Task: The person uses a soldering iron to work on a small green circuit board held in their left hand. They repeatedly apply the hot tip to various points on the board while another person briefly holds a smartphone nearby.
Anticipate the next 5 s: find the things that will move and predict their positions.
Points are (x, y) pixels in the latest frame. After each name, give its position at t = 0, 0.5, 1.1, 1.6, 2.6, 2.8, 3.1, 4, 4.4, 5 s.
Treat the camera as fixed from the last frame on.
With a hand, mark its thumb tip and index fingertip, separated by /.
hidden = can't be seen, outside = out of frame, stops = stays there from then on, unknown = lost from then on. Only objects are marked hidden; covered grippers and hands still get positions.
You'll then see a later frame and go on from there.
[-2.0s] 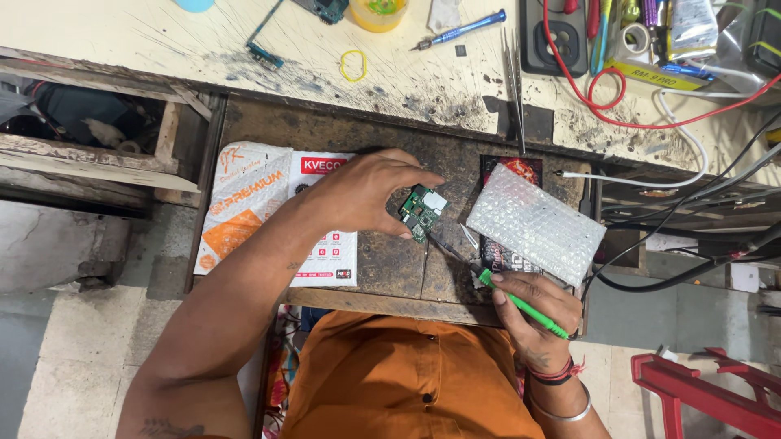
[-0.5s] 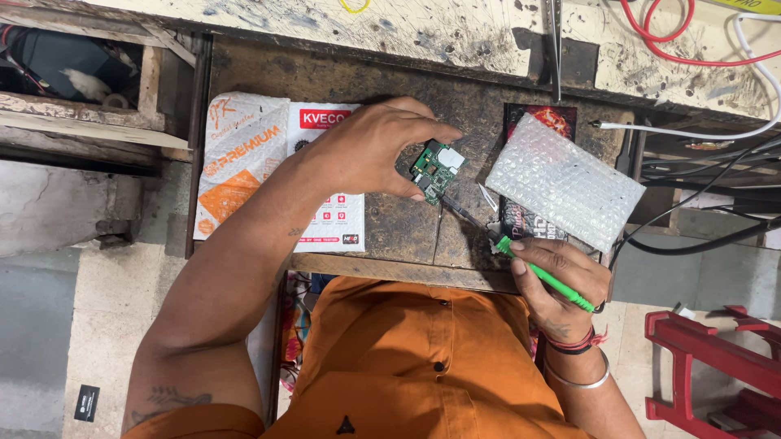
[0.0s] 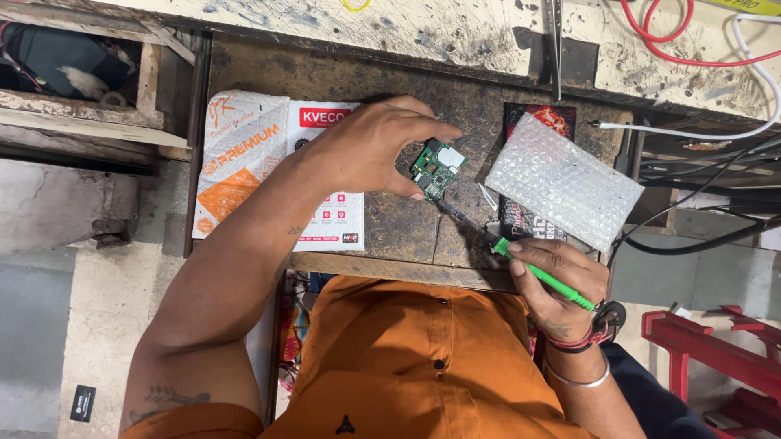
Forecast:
small green circuit board: (436, 167) (436, 167) (437, 167) (437, 167) (436, 168) (435, 167) (437, 168) (436, 144) (419, 167) (423, 173)
green-handled soldering iron: (511, 252) (511, 253) (513, 254) (511, 254) (512, 250) (510, 252) (510, 251) (513, 223) (517, 227) (511, 240)
left hand: (416, 202)/(458, 133) (416, 202)/(458, 134) (415, 200)/(460, 132) (416, 201)/(460, 132) (415, 201)/(457, 132) (414, 201)/(456, 132) (417, 200)/(461, 129) (451, 138)/(490, 105) (419, 182)/(462, 127) (401, 200)/(441, 138)
right hand: (516, 260)/(517, 245) (516, 258)/(517, 245) (517, 257)/(518, 244) (516, 258)/(517, 245) (516, 256)/(516, 241) (516, 256)/(516, 242) (512, 256)/(515, 256) (517, 234)/(520, 219) (522, 241)/(521, 225) (518, 245)/(516, 231)

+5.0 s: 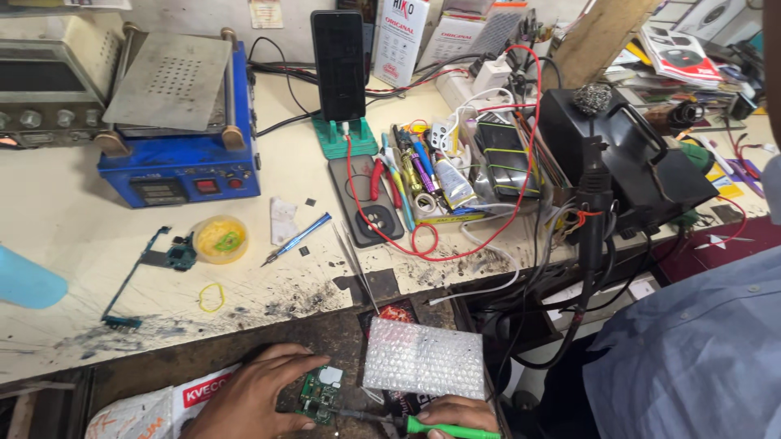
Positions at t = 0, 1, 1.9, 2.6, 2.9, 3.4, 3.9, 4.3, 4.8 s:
small green circuit board: (321, 394) (315, 372) (316, 370) (315, 377) (316, 395) stops
left hand: (308, 430)/(326, 356) (342, 370)/(356, 330) (335, 382)/(354, 328) (331, 396)/(358, 328) (313, 432)/(337, 344) (305, 438)/(326, 354) (310, 438)/(330, 354) (309, 435)/(331, 353) (309, 429)/(331, 354)

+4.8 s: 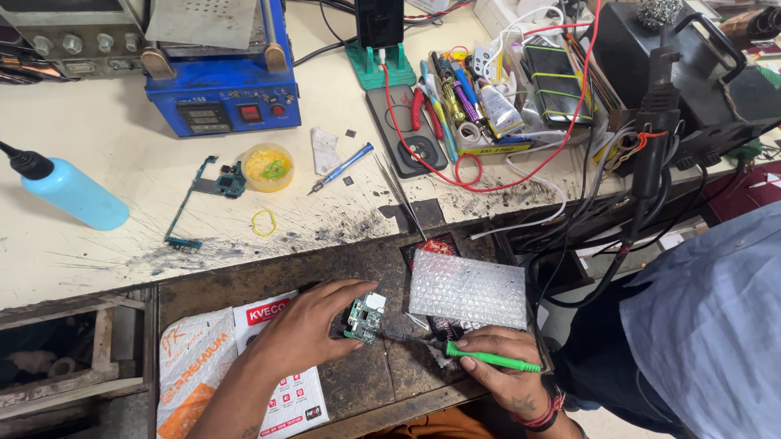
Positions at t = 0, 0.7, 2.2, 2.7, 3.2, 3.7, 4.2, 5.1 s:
green-handled soldering iron: (458, 350) (451, 337) (448, 337) (447, 340) (447, 339) (447, 339) (452, 318) (466, 366)
left hand: (355, 349)/(373, 282) (356, 344)/(372, 270) (354, 343)/(369, 274) (355, 346)/(368, 275) (355, 344)/(369, 275) (356, 345)/(373, 275) (367, 339)/(384, 264) (364, 357)/(377, 285)
right hand: (463, 359)/(459, 346) (455, 344)/(450, 331) (452, 343)/(449, 329) (451, 346)/(446, 333) (449, 347)/(445, 332) (453, 348)/(448, 335) (434, 307)/(433, 296) (468, 368)/(470, 356)

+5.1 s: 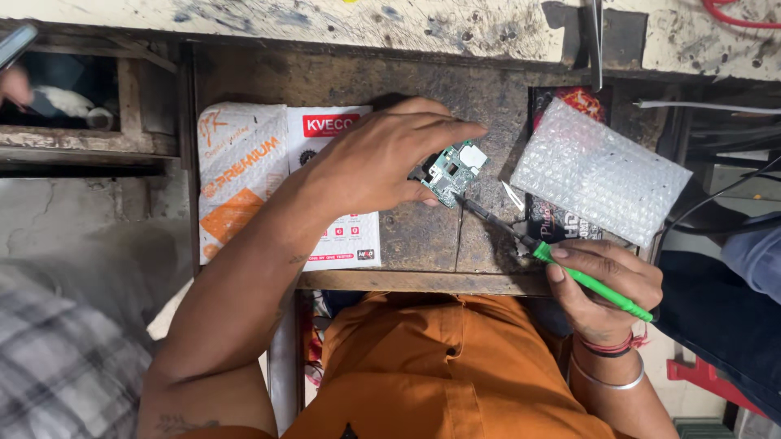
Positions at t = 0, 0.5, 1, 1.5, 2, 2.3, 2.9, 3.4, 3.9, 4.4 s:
right hand: (552, 259)/(561, 247) (545, 258)/(554, 248) (543, 258)/(549, 247) (540, 263)/(545, 253) (542, 261)/(549, 250) (538, 262)/(543, 251) (548, 261)/(555, 250) (551, 258)/(557, 248) (547, 261)/(554, 251) (543, 259)/(549, 249)

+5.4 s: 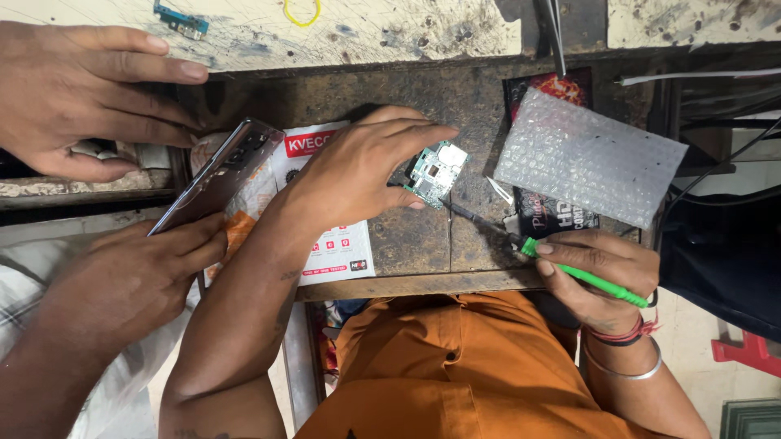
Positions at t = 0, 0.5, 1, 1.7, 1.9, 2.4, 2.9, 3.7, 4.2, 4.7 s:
small green circuit board: (436, 173) (436, 173) (436, 174) (433, 173) (432, 171) (431, 147) (433, 168) (438, 175) stops
green-handled soldering iron: (541, 252) (539, 253) (539, 252) (534, 252) (536, 249) (497, 188) (545, 239) (542, 252) stops
left hand: (417, 210)/(451, 127) (417, 210)/(452, 129) (417, 210)/(453, 128) (416, 211)/(451, 129) (415, 206)/(450, 127) (419, 183)/(458, 98) (417, 207)/(450, 126) stops
right hand: (542, 253)/(546, 243) (543, 256)/(544, 244) (541, 253)/(544, 244) (541, 258)/(542, 246) (544, 252)/(544, 240) (497, 160)/(499, 147) (545, 242)/(551, 228) (547, 256)/(551, 245) stops

